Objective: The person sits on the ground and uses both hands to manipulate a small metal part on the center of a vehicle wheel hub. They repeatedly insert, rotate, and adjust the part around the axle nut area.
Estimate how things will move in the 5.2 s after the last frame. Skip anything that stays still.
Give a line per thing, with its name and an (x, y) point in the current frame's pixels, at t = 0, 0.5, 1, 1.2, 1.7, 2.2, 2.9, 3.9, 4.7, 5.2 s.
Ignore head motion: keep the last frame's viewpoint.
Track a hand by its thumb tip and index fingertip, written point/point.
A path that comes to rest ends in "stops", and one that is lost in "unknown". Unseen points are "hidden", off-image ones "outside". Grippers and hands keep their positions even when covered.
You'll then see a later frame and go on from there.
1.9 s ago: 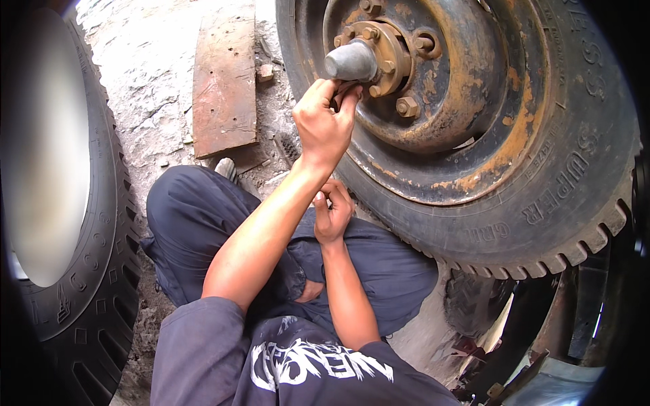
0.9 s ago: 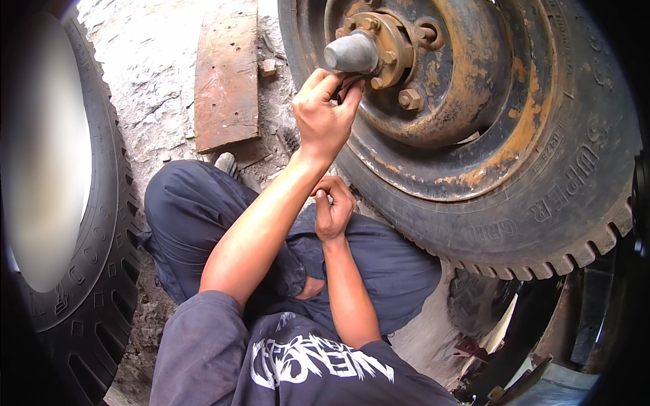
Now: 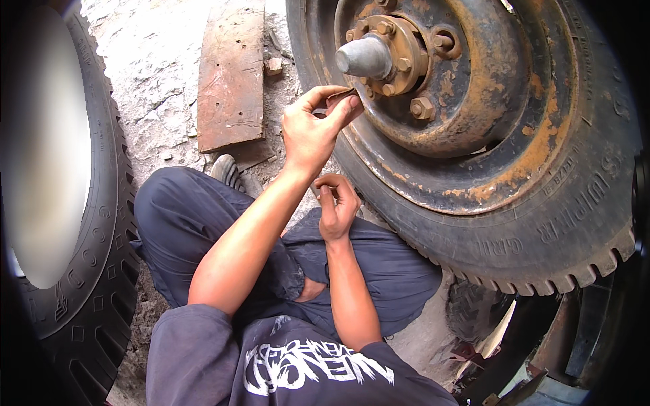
small folded piece of brown sandpaper: (345, 103) (385, 144) (418, 106) (417, 105) (417, 102) (417, 102) (416, 90) (418, 98) (422, 107) (427, 106)
left hand: (352, 101)/(346, 91) (375, 133)/(378, 129) (344, 97)/(361, 101) (338, 102)/(359, 101) (329, 102)/(354, 96) (327, 103)/(353, 94) (327, 102)/(353, 90) (331, 109)/(357, 94) (333, 116)/(360, 96) (347, 121)/(374, 101)
right hand: (324, 184)/(319, 179) (380, 138)/(383, 126) (403, 89)/(417, 91) (404, 86)/(420, 93) (403, 91)/(415, 96) (409, 92)/(418, 100) (402, 78)/(412, 83) (405, 81)/(412, 93) (408, 90)/(415, 100) (411, 84)/(419, 95)

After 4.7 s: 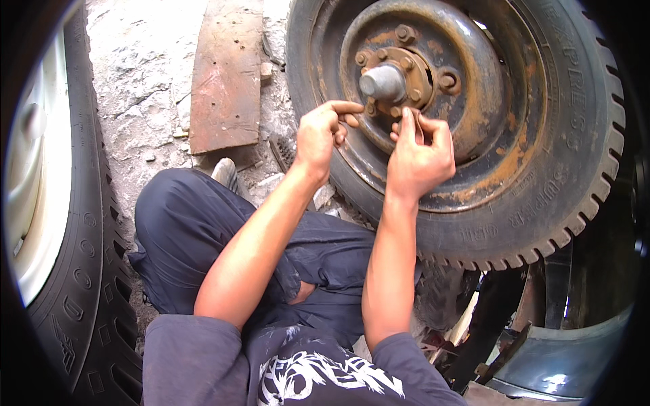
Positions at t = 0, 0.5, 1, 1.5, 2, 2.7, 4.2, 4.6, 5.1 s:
small folded piece of brown sandpaper: (417, 126) (422, 125) (421, 129) (411, 147) (340, 192) (369, 162) (387, 132) (383, 123) (376, 170)
left hand: (337, 126)/(360, 110) (350, 132)/(371, 115) (343, 131)/(364, 115) (341, 123)/(363, 117) (348, 169)/(334, 168) (354, 147)/(352, 144) (353, 116)/(359, 121) (344, 109)/(350, 114) (376, 143)/(372, 152)
right hand: (408, 110)/(412, 120) (412, 106)/(417, 116) (412, 110)/(417, 119) (402, 130)/(412, 138) (331, 184)/(338, 179) (366, 151)/(364, 145) (382, 112)/(388, 123) (379, 109)/(381, 122) (372, 155)/(375, 162)

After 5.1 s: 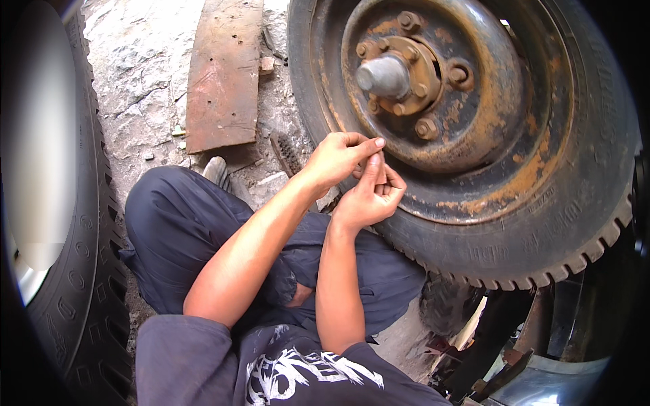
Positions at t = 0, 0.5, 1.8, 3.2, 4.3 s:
small folded piece of brown sandpaper: (380, 172) (374, 177) (378, 101) (385, 110) (386, 115)
left hand: (381, 143)/(377, 152) (380, 147)/(379, 147) (378, 87)/(373, 100) (382, 96)/(384, 113) (381, 95)/(387, 114)
right hand: (376, 156)/(380, 163) (361, 176)/(380, 161) (383, 246)/(377, 240) (381, 245)/(373, 243) (381, 249)/(372, 250)

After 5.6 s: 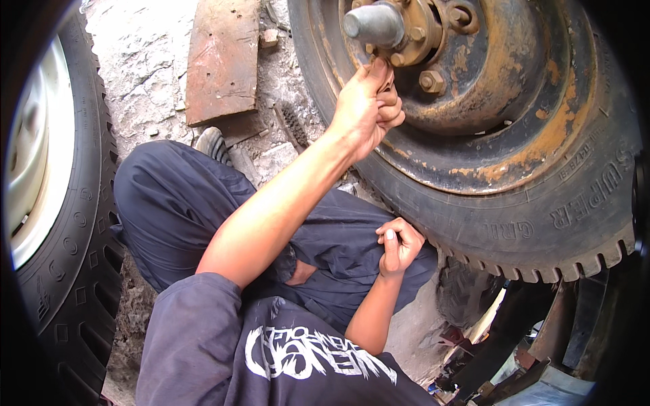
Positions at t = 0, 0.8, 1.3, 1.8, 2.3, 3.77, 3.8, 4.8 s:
small folded piece of brown sandpaper: (386, 75) (382, 62) (382, 66) (384, 66) (382, 65) (387, 68) (387, 67) (393, 70)
left hand: (378, 49)/(386, 75) (371, 40)/(379, 60) (374, 44)/(376, 64) (375, 46)/(377, 65) (376, 46)/(379, 65) (384, 52)/(380, 66) (382, 49)/(379, 64) (387, 51)/(387, 63)

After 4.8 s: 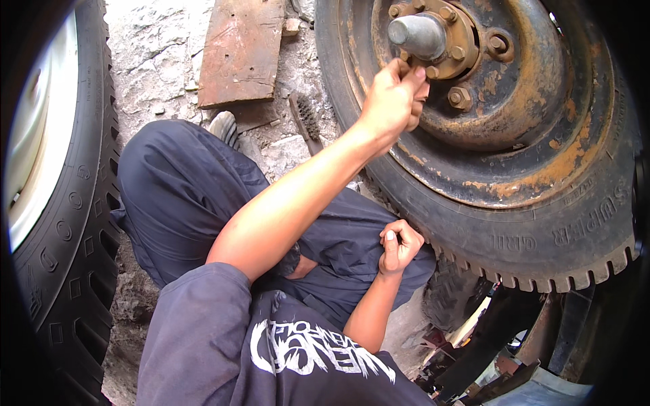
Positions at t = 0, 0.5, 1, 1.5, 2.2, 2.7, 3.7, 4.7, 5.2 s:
small folded piece of brown sandpaper: (421, 81) (417, 79) (411, 78) (414, 79) (431, 129) (366, 86) (383, 51) (399, 53) (399, 59)
left hand: (419, 62)/(416, 73) (411, 56)/(408, 70) (409, 53)/(403, 67) (412, 58)/(407, 70) (438, 105)/(428, 116) (356, 58)/(358, 73) (394, 48)/(391, 41) (400, 34)/(395, 37) (404, 44)/(398, 45)
right hand: (386, 229)/(384, 233) (393, 229)/(383, 228) (391, 229)/(384, 232) (392, 230)/(384, 233) (402, 233)/(384, 233) (397, 216)/(381, 223) (401, 212)/(382, 220) (393, 217)/(384, 224) (394, 217)/(384, 225)

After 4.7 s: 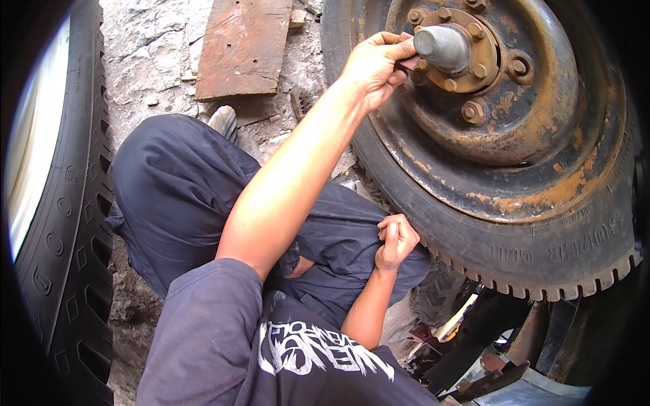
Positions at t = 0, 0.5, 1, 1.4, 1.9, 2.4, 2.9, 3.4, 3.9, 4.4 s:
small folded piece of brown sandpaper: (410, 59) (410, 64) (410, 61) (410, 58) (406, 59) (381, 70) (374, 69) (397, 138) (453, 145) (479, 75)
left hand: (414, 40)/(408, 42) (417, 49)/(410, 50) (414, 45)/(409, 47) (415, 41)/(412, 41) (415, 47)/(411, 47) (388, 54)/(386, 55) (379, 58)/(376, 62) (400, 132)/(397, 125) (436, 106)/(433, 98) (415, 30)/(406, 36)
right hand: (392, 221)/(381, 226) (392, 220)/(382, 227) (394, 222)/(382, 228) (396, 224)/(382, 228) (398, 226)/(382, 230) (401, 224)/(383, 228) (397, 224)/(380, 229) (378, 214)/(393, 193) (468, 148)/(474, 140) (478, 88)/(494, 73)

